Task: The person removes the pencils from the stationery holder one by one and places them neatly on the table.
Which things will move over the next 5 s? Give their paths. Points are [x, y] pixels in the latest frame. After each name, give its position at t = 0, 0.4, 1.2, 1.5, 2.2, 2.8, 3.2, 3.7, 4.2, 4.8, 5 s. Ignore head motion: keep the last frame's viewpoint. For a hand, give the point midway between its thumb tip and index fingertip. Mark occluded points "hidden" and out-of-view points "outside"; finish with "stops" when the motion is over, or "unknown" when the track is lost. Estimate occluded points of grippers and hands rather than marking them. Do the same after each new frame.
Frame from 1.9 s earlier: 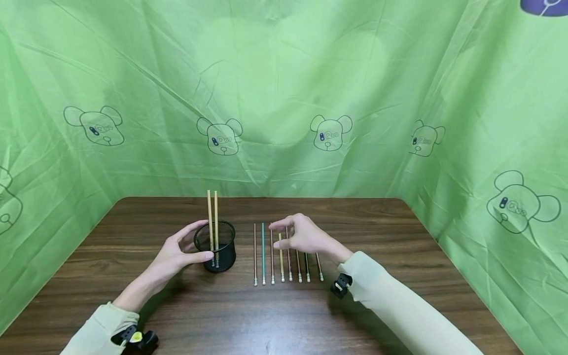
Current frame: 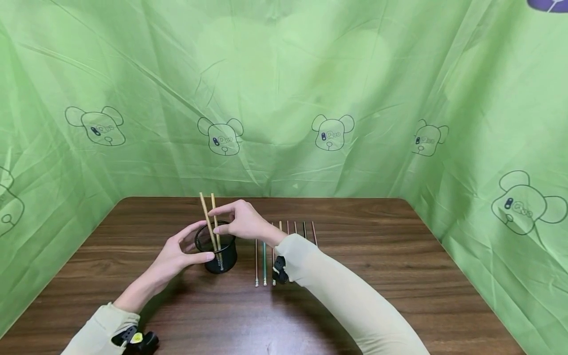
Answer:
yellow pencil: [217, 229] [218, 227] [218, 227] [215, 226] [221, 216] [224, 209] [227, 202] [251, 207] [281, 221] [309, 235] [315, 237]
right hand: [207, 224] [209, 224] [210, 223] [207, 222] [212, 209] [216, 202] [220, 194] [245, 199] [276, 213] [305, 226] [312, 230]

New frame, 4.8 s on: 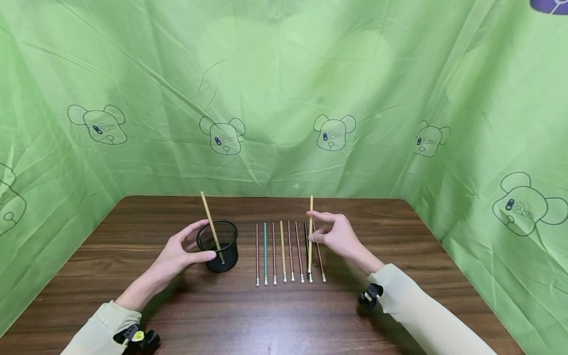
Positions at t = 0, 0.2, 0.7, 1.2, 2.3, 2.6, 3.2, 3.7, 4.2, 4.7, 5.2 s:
yellow pencil: [311, 235] [317, 237] [329, 246] stops
right hand: [307, 226] [313, 230] [325, 240] [323, 243] [322, 246] [322, 247] [322, 246] [323, 242] [307, 235] [278, 234] [252, 229]

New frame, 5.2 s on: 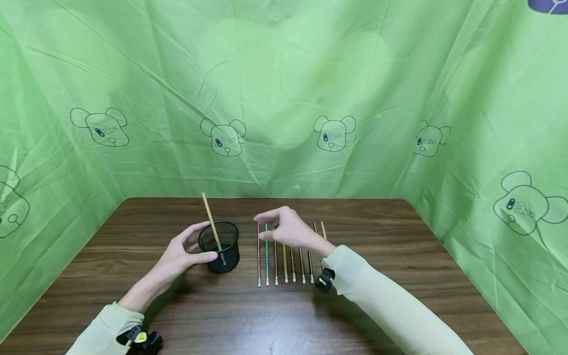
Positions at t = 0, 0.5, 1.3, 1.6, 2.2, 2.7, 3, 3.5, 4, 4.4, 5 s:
yellow pencil: [214, 228] [214, 228] [219, 231] [222, 231] [225, 221] [226, 216] [225, 216] [225, 213] [226, 202] [237, 202] [270, 223]
right hand: [253, 229] [217, 224] [210, 225] [213, 226] [217, 219] [219, 212] [217, 212] [218, 209] [218, 198] [229, 196] [263, 217]

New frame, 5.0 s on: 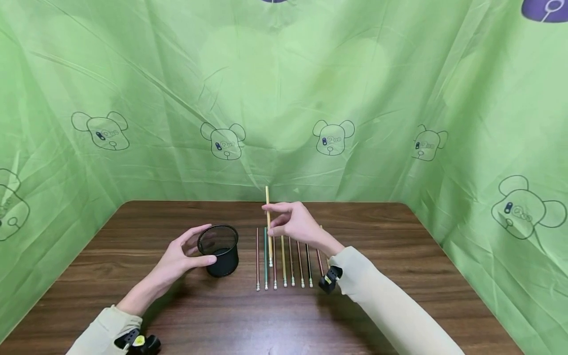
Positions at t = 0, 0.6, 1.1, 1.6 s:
yellow pencil: [269, 226] [317, 238] [337, 250] [338, 252]
left hand: [209, 243] [209, 243] [208, 240] [190, 225]
right hand: [262, 220] [312, 232] [334, 244] [334, 248]

